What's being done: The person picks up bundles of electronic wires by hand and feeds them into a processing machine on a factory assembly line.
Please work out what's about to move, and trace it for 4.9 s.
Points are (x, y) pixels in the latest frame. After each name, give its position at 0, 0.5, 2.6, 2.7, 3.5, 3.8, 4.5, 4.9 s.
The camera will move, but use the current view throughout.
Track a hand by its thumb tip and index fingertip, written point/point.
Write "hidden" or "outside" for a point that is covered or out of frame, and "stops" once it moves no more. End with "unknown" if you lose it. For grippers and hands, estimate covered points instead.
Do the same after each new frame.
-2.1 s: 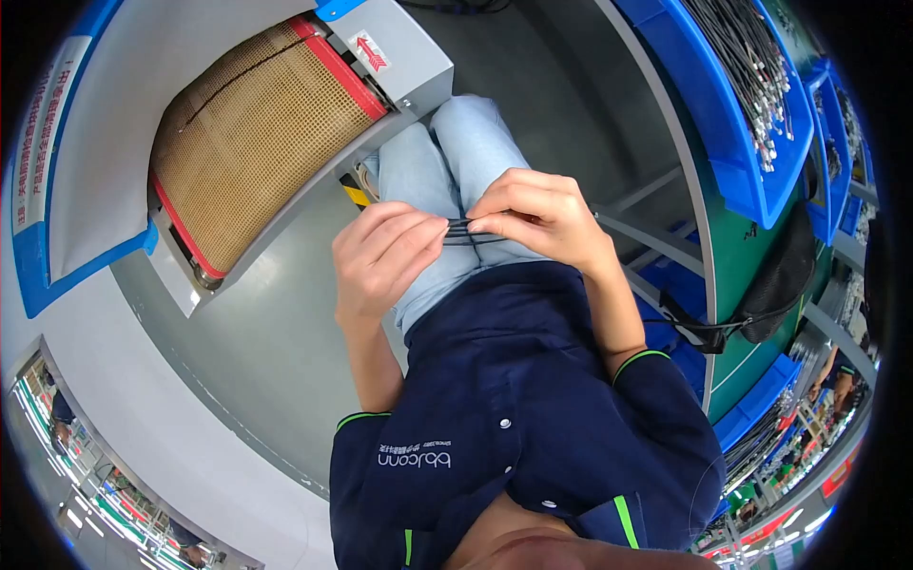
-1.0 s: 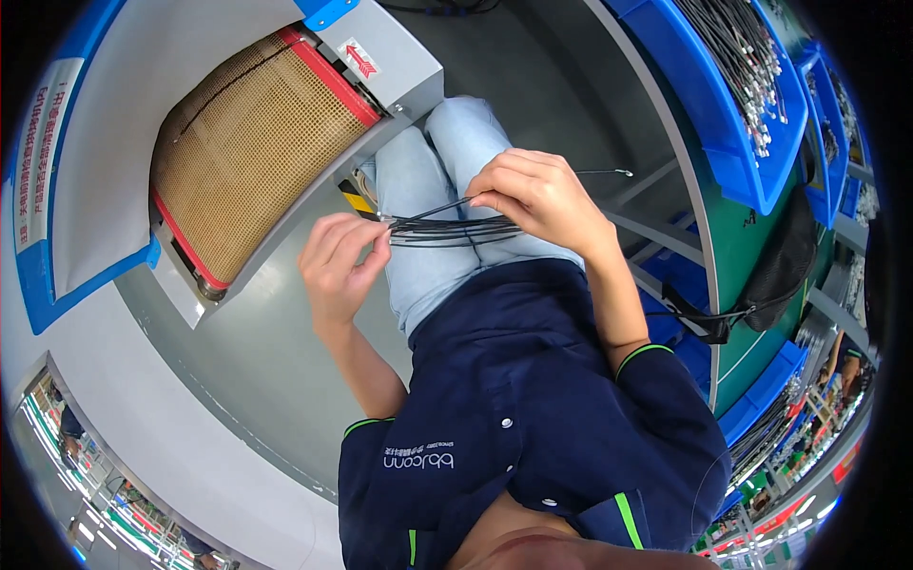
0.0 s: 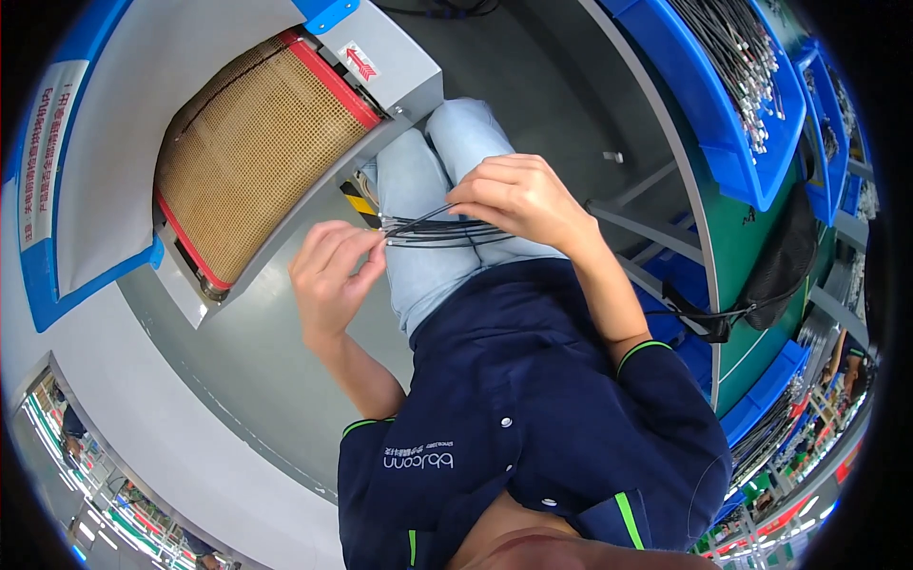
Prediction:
black wire with white connectors: (478, 194) (462, 254) (499, 328) (500, 326) (500, 320) (504, 316) (506, 308) (510, 303)
left hand: (376, 242)/(374, 234) (339, 315)/(337, 312) (364, 378)/(369, 384) (365, 377)/(370, 383) (365, 375)/(372, 378) (371, 370)/(378, 372) (378, 368)/(386, 370) (386, 359)/(394, 362)
right hand: (459, 211)/(461, 198) (572, 223)/(572, 211) (601, 292)/(599, 283) (601, 291)/(598, 282) (605, 292)/(602, 286) (606, 288)/(603, 284) (599, 283)/(597, 272) (600, 276)/(598, 271)

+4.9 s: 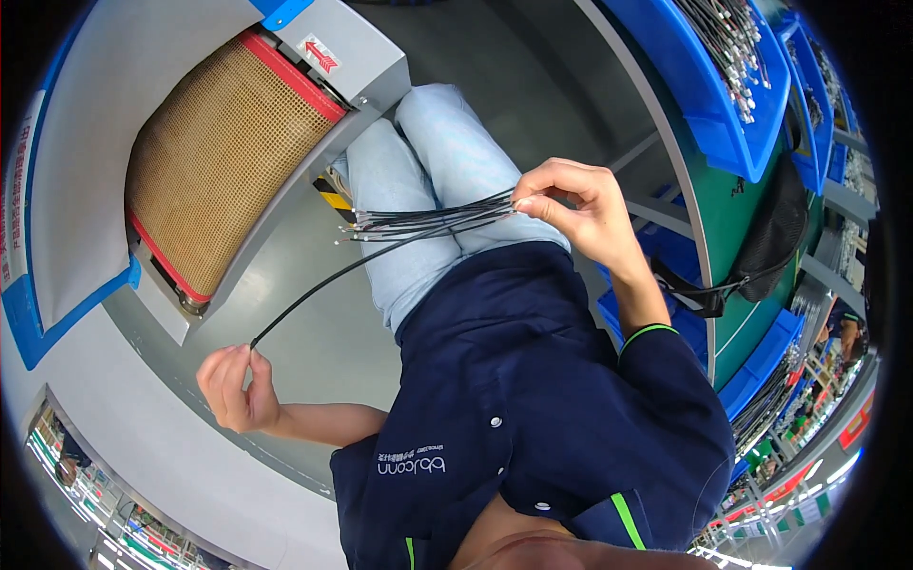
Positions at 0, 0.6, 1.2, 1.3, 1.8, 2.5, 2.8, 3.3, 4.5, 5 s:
black wire with white connectors: (375, 255) (381, 249) (357, 250) (359, 250) (358, 245) (360, 240) (361, 238) (358, 235) (324, 244) (317, 243)
left hand: (247, 344)/(241, 346) (253, 339)/(249, 342) (244, 343)/(239, 344) (245, 342)/(241, 343) (248, 335)/(244, 335) (253, 330)/(250, 329) (254, 328)/(252, 326) (257, 324)/(255, 322) (218, 335)/(207, 330) (220, 355)/(209, 355)
right hand: (520, 204)/(516, 198) (514, 204)/(510, 194) (495, 201)/(493, 188) (494, 203)/(492, 189) (490, 196)/(489, 181) (484, 191)/(483, 179) (482, 193)/(479, 178) (472, 190)/(468, 177) (444, 194)/(436, 175) (453, 220)/(442, 202)

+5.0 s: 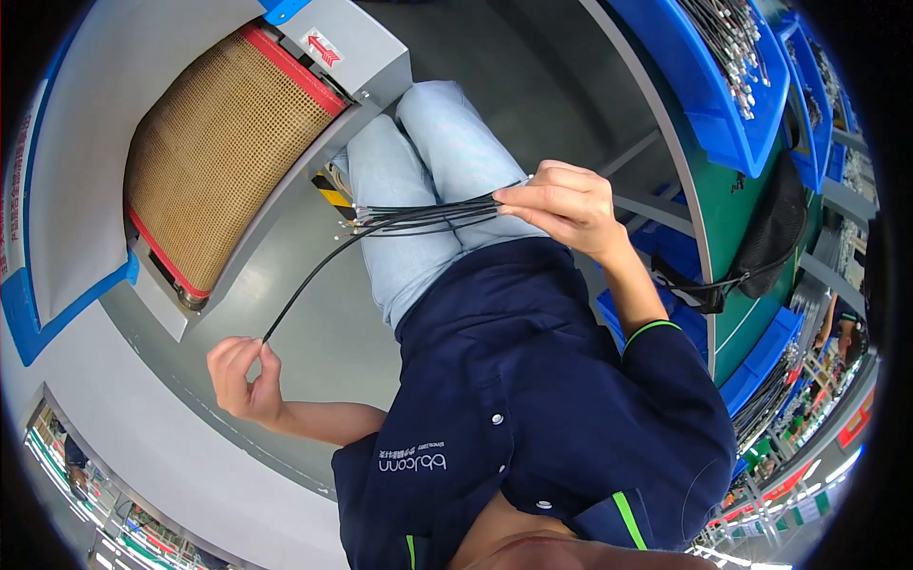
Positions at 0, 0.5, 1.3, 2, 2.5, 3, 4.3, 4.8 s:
black wire with white connectors: (379, 227) (351, 237) (334, 271) (348, 352) hidden hidden (804, 77) hidden
left hand: (262, 340)/(255, 339) (245, 343)/(236, 346) (232, 358)/(226, 363) (282, 335)/(208, 250) unknown
right hand: (505, 209)/(500, 193) (488, 192)/(483, 176) (460, 212)/(458, 205) (620, 186)/(637, 138) unknown

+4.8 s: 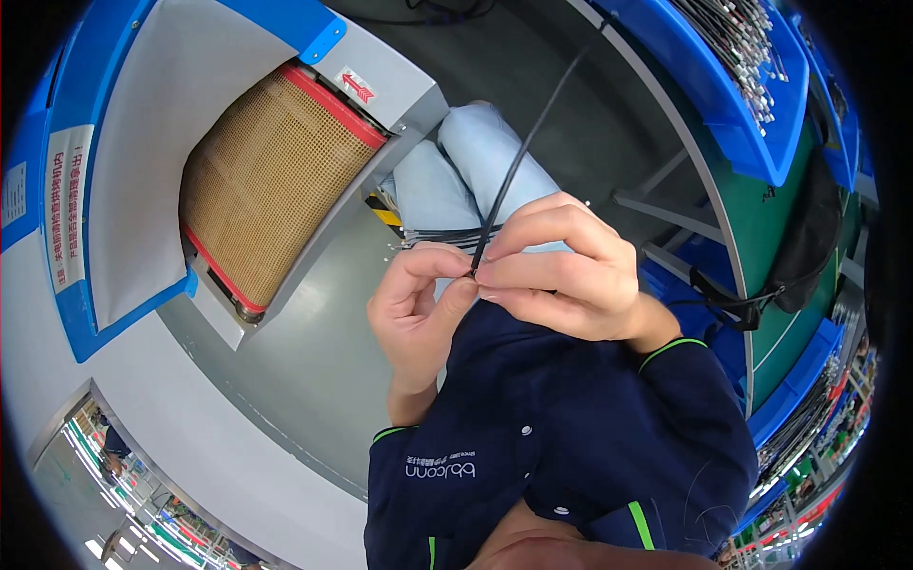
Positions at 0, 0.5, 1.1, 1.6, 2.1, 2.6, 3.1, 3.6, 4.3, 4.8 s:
black wire with white connectors: (525, 147) (492, 142) (538, 172) (537, 168) (560, 213) (569, 212) (560, 215) (570, 226) (594, 204) (592, 212)
left hand: (471, 282)/(453, 262) (464, 269)/(460, 257) (479, 272)/(480, 260) (477, 252)/(470, 247) (486, 253)/(484, 245) (512, 243)/(506, 233) (509, 246)/(506, 225) (505, 250)/(505, 237) (510, 233)/(506, 224) (513, 231)/(510, 225)
right hand: (491, 289)/(486, 270) (485, 277)/(485, 257) (506, 274)/(504, 257) (499, 257)/(499, 241) (510, 243)/(509, 216) (539, 247)/(533, 230) (527, 245)/(525, 226) (533, 250)/(529, 236) (547, 234)/(543, 221) (543, 233)/(539, 217)

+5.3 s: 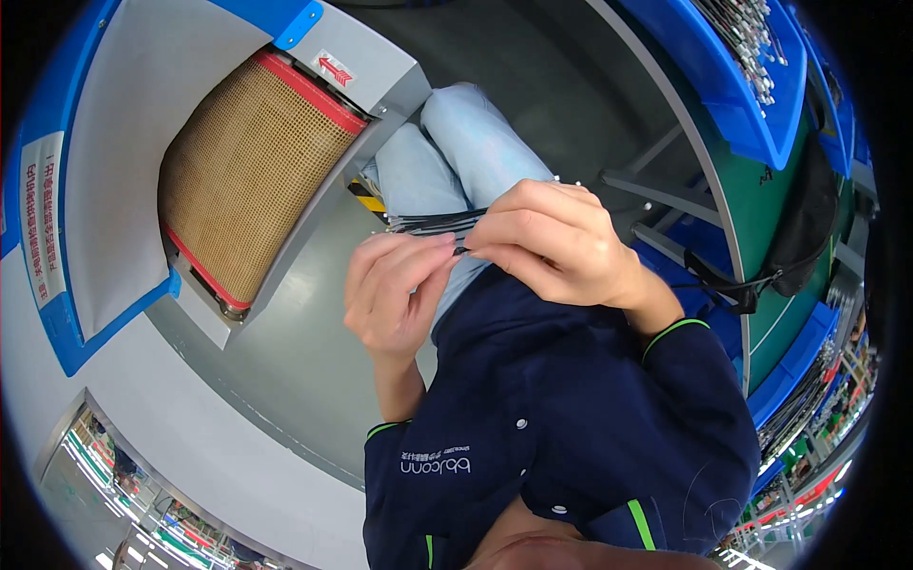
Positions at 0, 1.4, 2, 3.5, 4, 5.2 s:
black wire with white connectors: (556, 222) (580, 204) (561, 213) (512, 322) (458, 420) (100, 309)
left hand: (452, 242)/(440, 240) (476, 244)/(470, 232) (466, 242)/(460, 232) (276, 396)/(254, 402) (243, 436)/(227, 442) (102, 337)/(97, 337)
right hand: (483, 251)/(478, 235) (516, 241)/(503, 231) (506, 241)/(508, 225) (742, 304)/(744, 255) (758, 390)/(783, 390) (94, 288)/(90, 284)

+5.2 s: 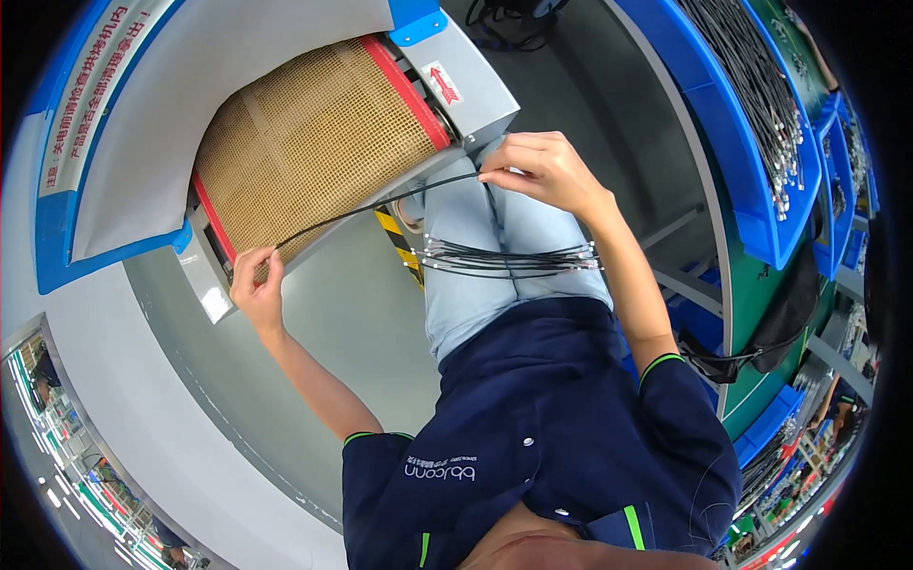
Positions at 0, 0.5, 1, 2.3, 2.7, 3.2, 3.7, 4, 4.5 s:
black wire with white connectors: (375, 205) (353, 184) (286, 140) (535, 275) stops
black wire with white connectors: hidden hidden hidden (638, 398) (691, 375) (719, 377) (724, 386) (724, 382) (727, 364)
left hand: (273, 252)/(266, 248) (262, 222)/(256, 217) (199, 191)/(195, 185) (573, 415)/(570, 405) (631, 401)/(628, 389) (665, 401)/(663, 392) (676, 402)/(682, 400) (677, 393)/(689, 395) (679, 379)/(691, 382)
right hand: (486, 175)/(491, 166) (462, 156)/(462, 150) (404, 110)/(400, 94) (670, 398)/(668, 391) (684, 386)/(683, 380) (684, 399)/(687, 397) (690, 403)/(692, 394) (693, 397)/(695, 388) (705, 376)/(705, 369)

